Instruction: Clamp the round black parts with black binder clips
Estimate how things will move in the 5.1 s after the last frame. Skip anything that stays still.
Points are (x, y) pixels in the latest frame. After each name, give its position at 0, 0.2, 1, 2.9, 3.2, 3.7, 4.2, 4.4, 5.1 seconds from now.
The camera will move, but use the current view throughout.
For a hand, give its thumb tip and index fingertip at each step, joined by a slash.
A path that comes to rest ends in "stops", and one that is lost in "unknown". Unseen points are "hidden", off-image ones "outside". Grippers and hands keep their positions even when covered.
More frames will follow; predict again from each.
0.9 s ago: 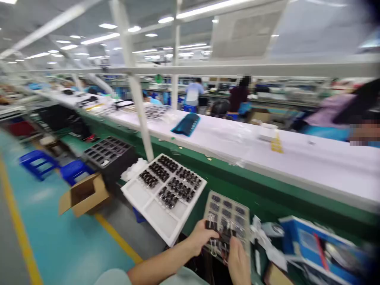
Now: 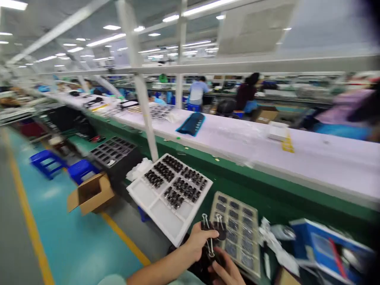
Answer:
round black part: (220, 230) (229, 229) (235, 246) outside outside outside (253, 244) (225, 218) (220, 220)
round black part: (207, 228) (217, 223) (225, 237) (224, 278) (255, 279) outside (226, 249) (200, 236) (204, 224)
left hand: (217, 235)/(210, 225) (231, 234)/(224, 227) (234, 252)/(228, 237) (238, 282)/(230, 267) (262, 274)/(268, 284) (279, 284)/outside (227, 242)/(234, 249) (201, 229)/(206, 230) (204, 220)/(206, 218)
right hand: (210, 254)/(207, 249) (210, 243)/(210, 252) (245, 258)/(240, 253) unknown

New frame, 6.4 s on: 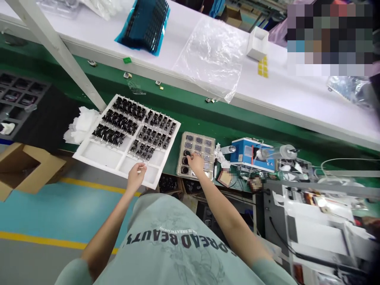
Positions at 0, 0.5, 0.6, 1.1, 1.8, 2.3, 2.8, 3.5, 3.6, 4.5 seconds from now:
round black part: hidden hidden hidden (158, 153) (162, 174) (156, 172) (170, 167) (199, 175) (200, 176) (211, 170)
round black part: hidden hidden hidden (155, 159) (163, 181) (159, 180) (171, 175) (184, 173) (185, 173) (198, 168)
left hand: (146, 166)/(146, 165) (153, 152)/(150, 150) (153, 152)/(150, 151) (159, 156)/(156, 157) (164, 176)/(164, 179) (160, 174)/(161, 176) (172, 170)/(171, 174) (196, 178)/(188, 171) (197, 178)/(188, 169) (207, 174)/(201, 171)
right hand: (189, 156)/(191, 155) (188, 154)/(191, 153) (186, 153)/(190, 152) (189, 152)/(190, 149) (187, 156)/(188, 155) (189, 157)/(188, 157) (187, 164)/(182, 165) (197, 183)/(192, 181) (195, 188)/(193, 182) (200, 194)/(196, 206)

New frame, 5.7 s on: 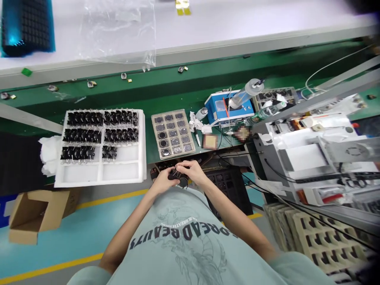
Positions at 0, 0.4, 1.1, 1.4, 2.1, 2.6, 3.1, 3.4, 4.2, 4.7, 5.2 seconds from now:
round black part: (178, 172) (179, 166) (226, 163) (217, 156) (159, 131) stops
round black part: (172, 175) (168, 171) (203, 158) (195, 161) (136, 174) (132, 160) (160, 127) (158, 125) (158, 120) stops
round black part: hidden hidden hidden hidden hidden hidden hidden hidden hidden (140, 161) (171, 149)
round black part: hidden hidden hidden hidden hidden hidden hidden hidden (109, 156) (132, 163) (159, 150)
left hand: (179, 181)/(180, 170) (166, 173)/(164, 168) (201, 156)/(201, 156) (194, 156)/(196, 158) (132, 169)/(137, 169) (132, 160)/(131, 159) (141, 161)/(143, 160) (123, 177)/(126, 175) (115, 159)/(114, 158) (127, 160)/(134, 160) (170, 153)/(164, 144)
right hand: (177, 167)/(176, 168) (174, 172)/(177, 159) (220, 165)/(225, 162) (211, 158)/(215, 153) (158, 132)/(163, 131) (149, 144)/(151, 144) (156, 129)/(157, 129) (161, 124)/(161, 125) (158, 174)/(159, 173) (144, 158)/(143, 163) (171, 154)/(174, 157)

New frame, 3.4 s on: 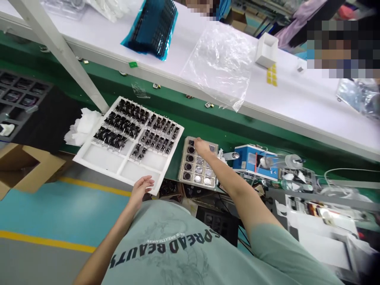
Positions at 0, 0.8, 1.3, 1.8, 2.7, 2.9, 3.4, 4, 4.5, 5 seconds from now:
round black part: hidden hidden (181, 176) (217, 180) (211, 178) (200, 171) (212, 192) (200, 213) (223, 205) (249, 213)
round black part: hidden (139, 150) (172, 174) (207, 177) (202, 178) (191, 171) (198, 187) (192, 206) (210, 202) (221, 195)
left hand: (151, 180)/(151, 178) (144, 156)/(142, 154) (175, 172)/(175, 172) (219, 185)/(209, 171) (211, 183)/(204, 177) (202, 178)/(194, 170) (204, 197)/(202, 181) (199, 218)/(197, 197) (216, 203)/(215, 201) (221, 191)/(221, 191)
right hand: (197, 144)/(195, 144) (177, 190)/(175, 189) (188, 176)/(177, 177) (218, 186)/(214, 188) (197, 197)/(196, 205) (194, 196)/(197, 194) (221, 187)/(212, 185) (208, 198)/(204, 194) (218, 209)/(219, 197) (243, 210)/(246, 208)

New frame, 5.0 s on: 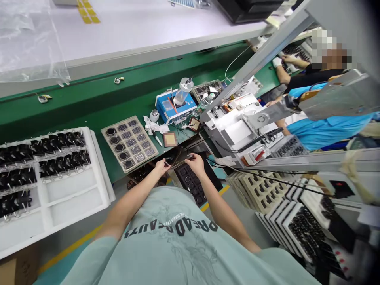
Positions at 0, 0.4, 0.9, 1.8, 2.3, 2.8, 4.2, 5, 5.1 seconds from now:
round black part: (191, 158) (165, 156) (140, 164) stops
round black part: (168, 162) (140, 178) (113, 196) (137, 158) (136, 158) (136, 154) stops
round black part: hidden hidden hidden hidden hidden hidden (120, 167) (129, 160) (130, 164)
round black part: hidden hidden hidden hidden hidden hidden (107, 175) (118, 166) (119, 169)
left hand: (166, 159)/(166, 159) (138, 173)/(141, 173) (107, 192)/(110, 191) (118, 180)/(118, 181) (91, 205)/(94, 203) (41, 215)/(28, 211) (111, 172)/(110, 168) (129, 165)/(126, 163) (128, 166)/(125, 165)
right hand: (185, 160)/(188, 155) (161, 160)/(163, 158) (139, 168)/(143, 165) (137, 157)/(141, 158) (136, 156)/(138, 157) (134, 170)/(140, 170) (120, 162)/(127, 166) (122, 185)/(131, 189) (124, 187)/(134, 192)

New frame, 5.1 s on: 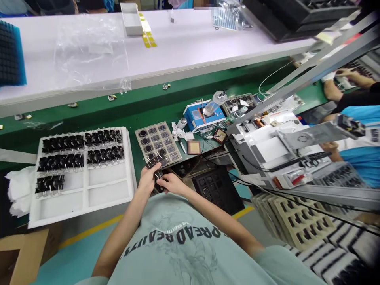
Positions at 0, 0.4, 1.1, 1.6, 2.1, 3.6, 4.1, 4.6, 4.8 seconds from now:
round black part: (162, 161) (161, 169) (172, 182) (167, 176) (204, 161) (160, 148) stops
round black part: (152, 164) (150, 170) (163, 179) (158, 180) (186, 168) (139, 182) (146, 164) (155, 142) (155, 142)
left hand: (161, 162)/(157, 161) (160, 173)/(154, 166) (173, 187)/(171, 175) (160, 177)/(159, 175) (185, 164)/(187, 163) (142, 179)/(140, 177) (146, 165)/(143, 164) (132, 186)/(129, 191) (117, 195)/(113, 193)
right hand: (155, 181)/(162, 187) (165, 170)/(164, 167) (164, 171)/(163, 173) (164, 182)/(165, 168) (200, 163)/(205, 159) (161, 149)/(159, 148) (146, 165)/(147, 166) (155, 143)/(154, 142) (155, 145)/(155, 144)

